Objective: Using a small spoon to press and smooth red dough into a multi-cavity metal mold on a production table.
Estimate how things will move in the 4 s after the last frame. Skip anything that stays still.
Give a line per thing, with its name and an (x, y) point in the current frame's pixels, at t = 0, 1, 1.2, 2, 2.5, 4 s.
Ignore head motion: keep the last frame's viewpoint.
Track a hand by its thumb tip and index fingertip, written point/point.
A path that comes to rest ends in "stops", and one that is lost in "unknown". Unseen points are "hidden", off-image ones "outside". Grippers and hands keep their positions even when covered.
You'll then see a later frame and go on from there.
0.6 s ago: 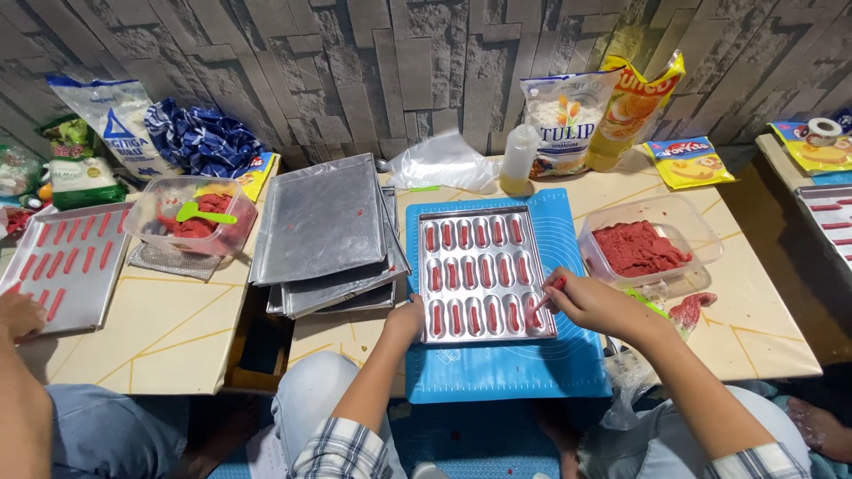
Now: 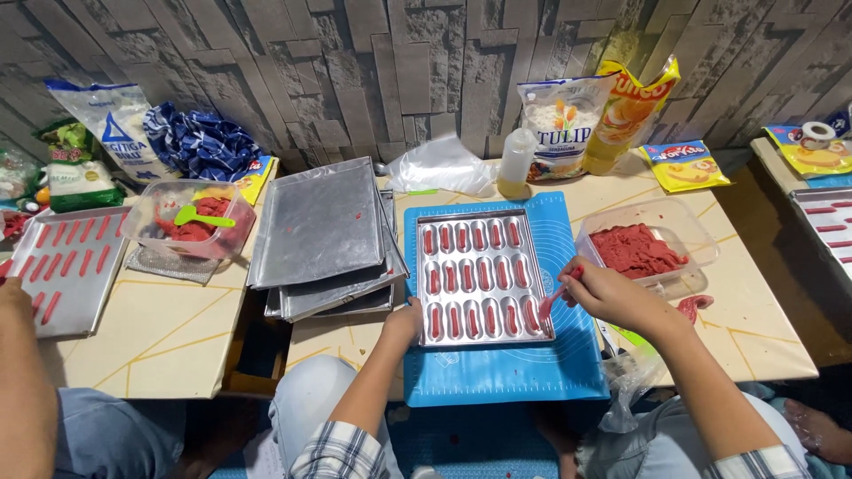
multi-cavity metal mold tray: (482, 277) (483, 277) (482, 276) (481, 277) (490, 273) (485, 245)
small translucent pink spoon: (554, 297) (552, 293) (548, 291) (567, 244) (534, 227) (681, 244)
left hand: (412, 334)/(410, 300) (410, 337)/(410, 302) (411, 336)/(410, 302) (427, 319)/(419, 301) (432, 306)/(425, 297) (417, 281)/(422, 266)
right hand: (562, 283)/(561, 288) (558, 280)/(559, 286) (556, 282)/(556, 284) (572, 240)/(570, 235) (537, 229)/(535, 223) (687, 244)/(689, 248)

